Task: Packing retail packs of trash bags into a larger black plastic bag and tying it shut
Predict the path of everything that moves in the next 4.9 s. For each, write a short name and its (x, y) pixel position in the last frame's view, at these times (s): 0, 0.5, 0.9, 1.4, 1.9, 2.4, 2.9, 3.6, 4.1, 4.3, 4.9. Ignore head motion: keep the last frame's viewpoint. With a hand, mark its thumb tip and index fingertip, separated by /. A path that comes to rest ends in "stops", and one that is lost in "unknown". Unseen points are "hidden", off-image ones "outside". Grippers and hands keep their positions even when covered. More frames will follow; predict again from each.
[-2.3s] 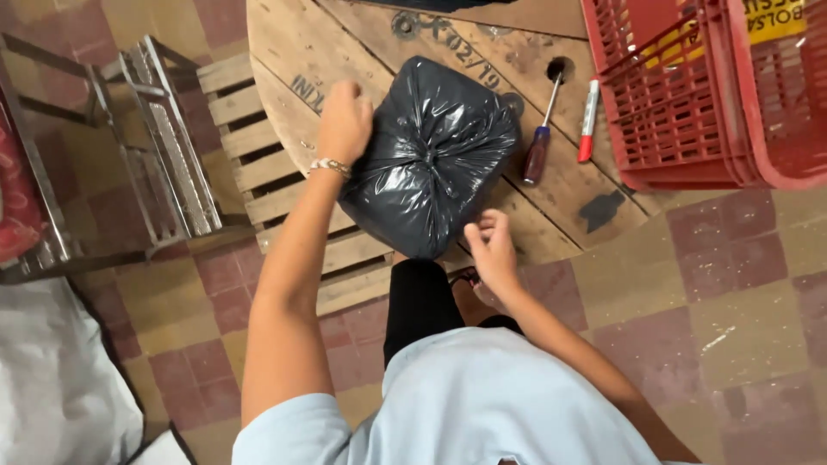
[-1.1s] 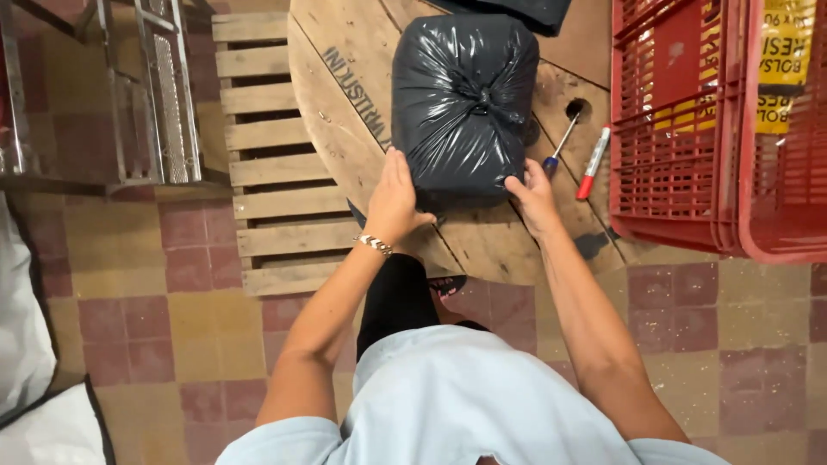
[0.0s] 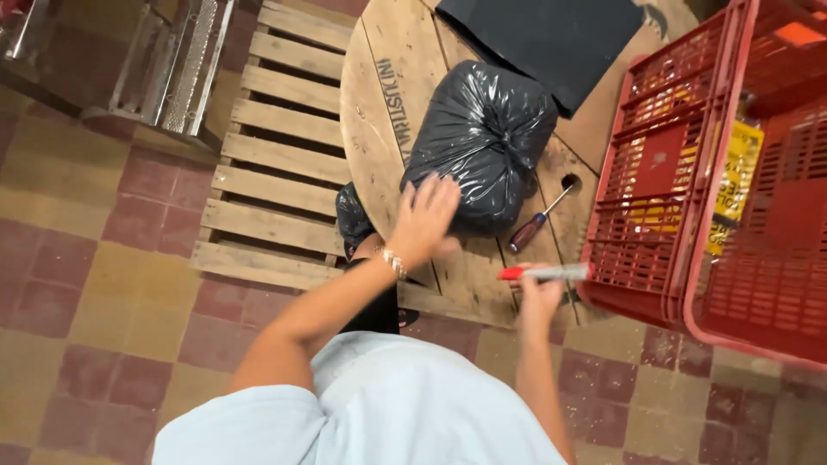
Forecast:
red and white marker: (548, 273) (498, 315) (477, 283) (452, 262) (451, 268) (566, 273) (534, 270) (527, 258) (547, 251) (534, 247) (534, 247)
red marker cap: (510, 274) (455, 311) (474, 205) (486, 189) (485, 189) (494, 239) (494, 272) (498, 272) (517, 269) stops
left hand: (453, 255)/(461, 197) (457, 320)/(439, 320) (479, 219)/(475, 204) (487, 197)/(494, 179) (487, 196)/(493, 181) (498, 253)/(494, 240) (501, 285)/(492, 290) (505, 267)/(492, 247) (478, 153)/(498, 135) (480, 156)/(488, 138) (503, 146)/(495, 142)
right hand: (517, 275)/(533, 267) (497, 304)/(480, 300) (466, 273)/(473, 256) (445, 251)/(450, 238) (441, 255)/(449, 246) (551, 264)/(557, 258) (522, 266)/(521, 268) (528, 252)/(520, 260) (537, 256)/(564, 258) (525, 265)/(543, 265) (459, 293)/(480, 291)

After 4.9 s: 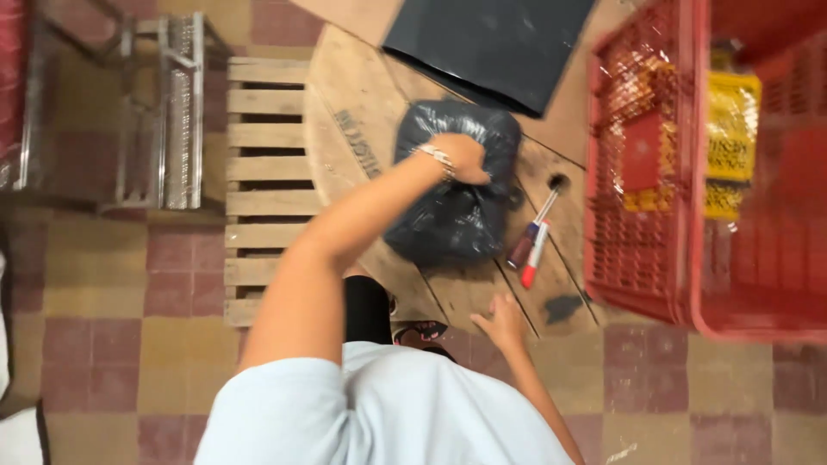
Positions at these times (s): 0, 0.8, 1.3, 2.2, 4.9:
tied black plastic bundle: (452, 183) (208, 294) outside (64, 318) hidden
left hand: (479, 171)/(471, 166) (220, 293)/(224, 284) outside (86, 321)/(79, 330) (371, 436)/(372, 433)
right hand: (473, 316)/(493, 310) (482, 305)/(503, 306) (437, 319)/(453, 333) (191, 440)/(215, 405) outside

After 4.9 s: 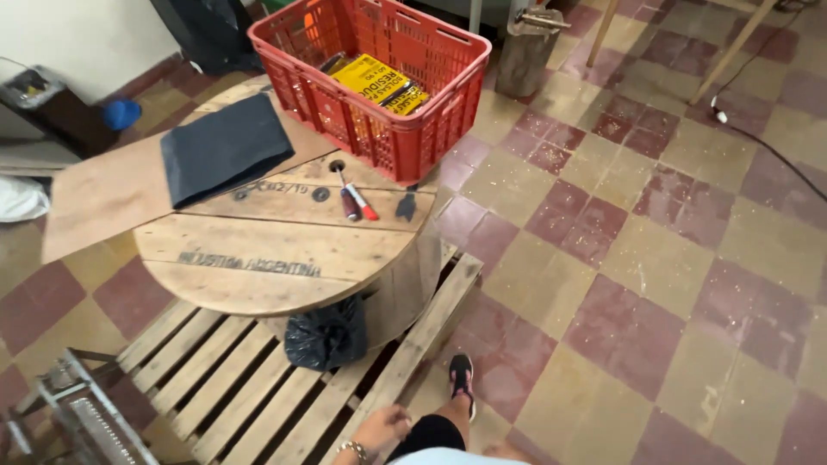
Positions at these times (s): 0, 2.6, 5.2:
empty black plastic bag: (226, 149) (218, 121) (376, 225)
left hand: (409, 422)/(410, 422) (272, 169)/(275, 171) outside/(102, 458)

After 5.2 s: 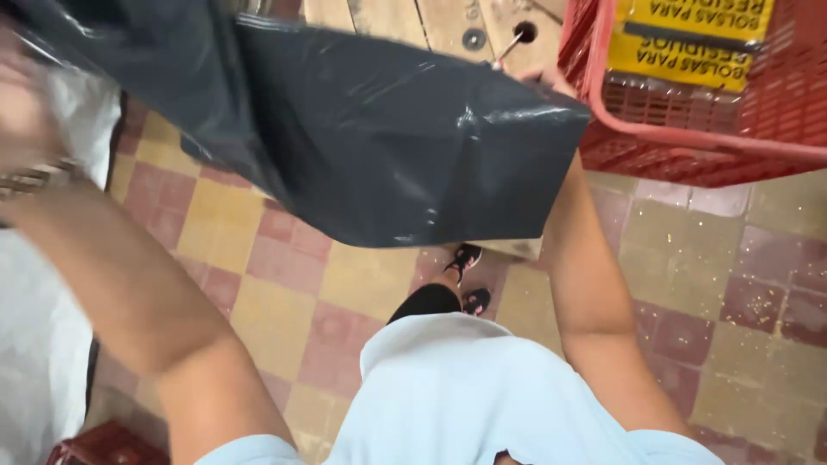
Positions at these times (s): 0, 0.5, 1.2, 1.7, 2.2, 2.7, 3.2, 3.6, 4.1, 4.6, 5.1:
empty black plastic bag: (375, 136) (410, 238) (363, 193) (233, 74) (222, 32) (303, 78) (339, 44) (373, 42) outside outside (376, 72)
left hand: (0, 63)/(3, 41) (345, 222)/(315, 208) (329, 111)/(333, 106) (244, 10)/(234, 3) outside (314, 55)/(317, 64) (278, 27)/(275, 21) (253, 14)/(250, 4) outside outside outside
right hand: (492, 114)/(506, 91) (439, 231)/(452, 223) (385, 181)/(382, 187) (295, 69)/(295, 55) (283, 46)/(286, 41) (309, 78)/(325, 75) (414, 57)/(415, 64) (576, 104)/(567, 109) (288, 61)/outside (349, 112)/(379, 116) (423, 157)/(446, 147)

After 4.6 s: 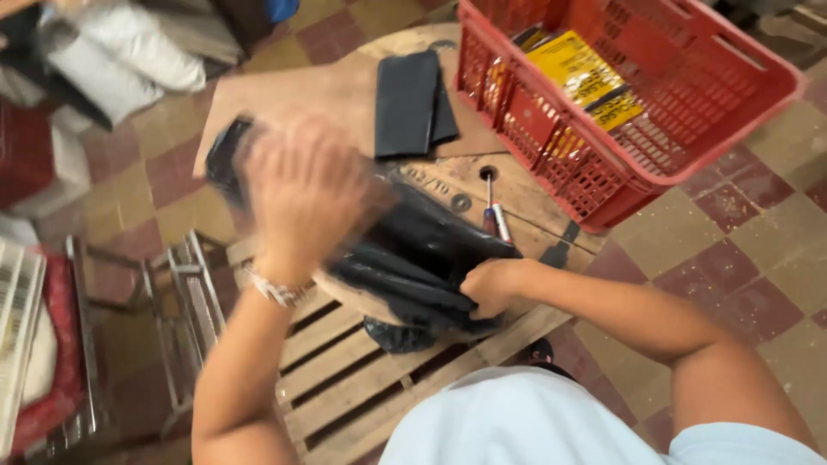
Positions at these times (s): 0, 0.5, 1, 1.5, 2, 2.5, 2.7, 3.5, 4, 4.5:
empty black plastic bag: (401, 252) (500, 272) (575, 242) (519, 241) (429, 253) (393, 264) (398, 254) (381, 214) (380, 210) (359, 186)
left hand: (383, 205)/(362, 154) (351, 202)/(362, 181) (396, 166)/(396, 160) (383, 243)/(393, 217) (296, 248)/(299, 238) (348, 297)/(341, 297) (370, 270)/(370, 268) (351, 240)/(356, 239) (360, 243)/(352, 219) (376, 265)/(376, 226)
right hand: (471, 319)/(483, 303) (640, 298)/(628, 278) (819, 234)/(788, 197) (664, 213)/(654, 196) (559, 194)/(549, 221) (456, 291)/(459, 253) (432, 260)/(430, 244) (419, 230)/(406, 212) (430, 234)/(429, 200) (411, 241)/(408, 225)

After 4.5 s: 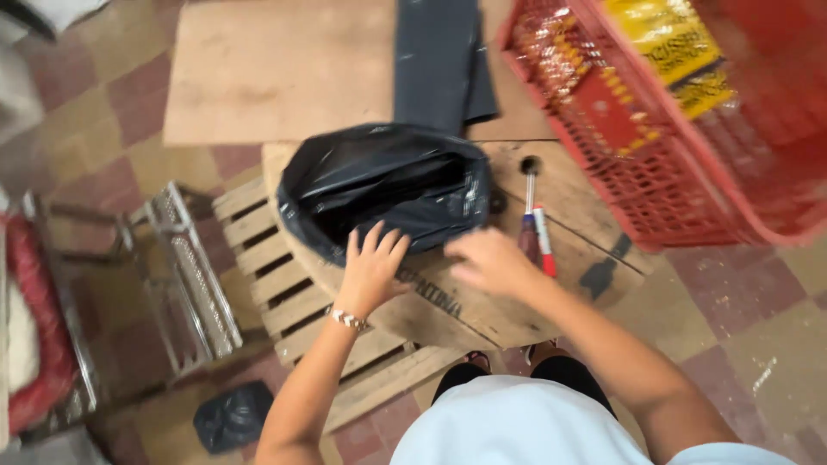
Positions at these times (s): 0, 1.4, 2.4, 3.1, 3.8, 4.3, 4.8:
yellow trash bag retail packs: (659, 36) (629, 44) (666, 40) (676, 92) outside (715, 264) (498, 355)
left hand: (404, 283)/(404, 237) (568, 119)/(557, 121) (639, 74)/(596, 35) (615, 88)/(605, 79) outside (573, 276)/(572, 278) (410, 315)/(439, 307)
right hand: (451, 270)/(447, 248) outside/(811, 199) outside/(812, 206) outside/(808, 208) outside/(823, 191) (765, 195)/(741, 172) (513, 329)/(511, 347)

